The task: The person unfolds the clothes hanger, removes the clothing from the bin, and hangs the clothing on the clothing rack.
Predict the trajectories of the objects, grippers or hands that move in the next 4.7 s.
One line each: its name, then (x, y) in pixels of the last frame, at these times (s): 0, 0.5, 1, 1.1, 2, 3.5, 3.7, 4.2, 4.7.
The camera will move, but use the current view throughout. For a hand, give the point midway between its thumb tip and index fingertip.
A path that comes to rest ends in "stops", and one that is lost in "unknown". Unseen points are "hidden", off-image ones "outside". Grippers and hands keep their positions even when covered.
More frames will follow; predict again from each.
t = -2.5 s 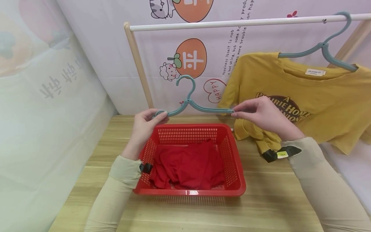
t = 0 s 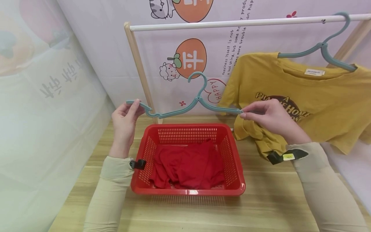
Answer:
teal folding clothes hanger: (198, 98) (202, 92) (210, 83) (211, 85) (224, 102) (247, 101) (247, 101) (246, 103) (249, 101)
left hand: (143, 101) (141, 102) (146, 106) (147, 107) (160, 114) (195, 129) (198, 139) (194, 148) (197, 138)
right hand: (245, 115) (248, 112) (254, 108) (255, 109) (239, 106) (251, 99) (251, 100) (250, 101) (252, 98)

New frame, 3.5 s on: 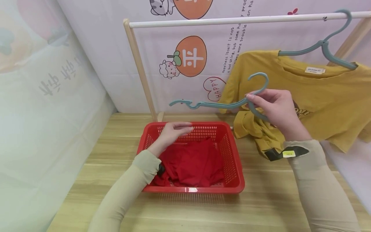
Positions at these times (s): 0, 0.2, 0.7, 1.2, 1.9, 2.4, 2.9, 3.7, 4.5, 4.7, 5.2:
teal folding clothes hanger: (248, 99) (247, 100) (247, 101) (249, 99) (245, 101) (246, 102) (248, 105) (252, 106) (239, 109) (237, 108) (232, 110)
red T-shirt: (190, 164) (190, 164) (191, 164) (190, 160) (187, 163) (186, 163) (186, 156) (183, 150) (184, 151) stops
left hand: (195, 127) (198, 138) (194, 146) (197, 136) (175, 137) (174, 143) (174, 124) (170, 115) (181, 118) (183, 118) (189, 123)
right hand: (251, 97) (251, 98) (251, 99) (253, 96) (250, 97) (250, 99) (252, 101) (256, 103) (245, 105) (242, 104) (237, 106)

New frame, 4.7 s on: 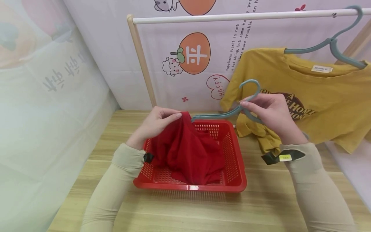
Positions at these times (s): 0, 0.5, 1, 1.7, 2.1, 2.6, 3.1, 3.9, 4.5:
teal folding clothes hanger: (241, 107) (235, 109) (232, 110) (224, 112) (230, 107) (217, 113) (213, 111) (196, 98) (193, 98)
left hand: (186, 116) (191, 121) (191, 118) (195, 117) (188, 116) (202, 119) (208, 119) (193, 110) (189, 110)
right hand: (246, 103) (240, 104) (236, 106) (229, 108) (234, 103) (221, 110) (217, 107) (215, 122) (211, 133)

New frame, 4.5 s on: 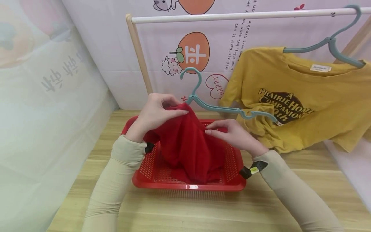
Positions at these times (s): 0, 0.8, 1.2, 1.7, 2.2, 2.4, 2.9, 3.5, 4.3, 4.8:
teal folding clothes hanger: (192, 97) (175, 100) (175, 101) (173, 105) (175, 107) (180, 106) (182, 101) (177, 93) (211, 65) (200, 74)
red T-shirt: (188, 144) (187, 142) (189, 142) (188, 144) (186, 144) (187, 145) (188, 144) (189, 138) (201, 126) (197, 130)
left hand: (189, 110) (172, 112) (171, 114) (169, 117) (171, 118) (175, 118) (178, 115) (168, 107) (133, 95) (155, 97)
right hand: (210, 132) (240, 130) (251, 127) (248, 118) (228, 112) (217, 113) (213, 109) (234, 112) (269, 95) (259, 100)

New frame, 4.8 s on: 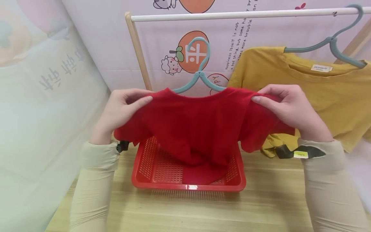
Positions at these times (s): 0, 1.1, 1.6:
teal folding clothes hanger: (200, 73) (182, 74) (201, 79)
left hand: (155, 96) (151, 99) (167, 99)
right hand: (259, 100) (284, 104) (255, 106)

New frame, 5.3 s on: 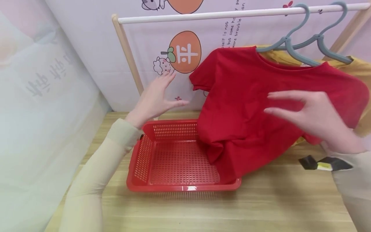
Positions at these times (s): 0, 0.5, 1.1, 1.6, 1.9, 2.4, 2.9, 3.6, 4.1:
red T-shirt: (270, 108) (270, 108) (270, 108) (269, 107) (271, 105) (272, 105) (272, 105) (271, 106) (276, 92)
left hand: (186, 88) (160, 137) unknown
right hand: (272, 105) (238, 153) (240, 162) (244, 154) (262, 138) (271, 148) (246, 137) (231, 137) (249, 99)

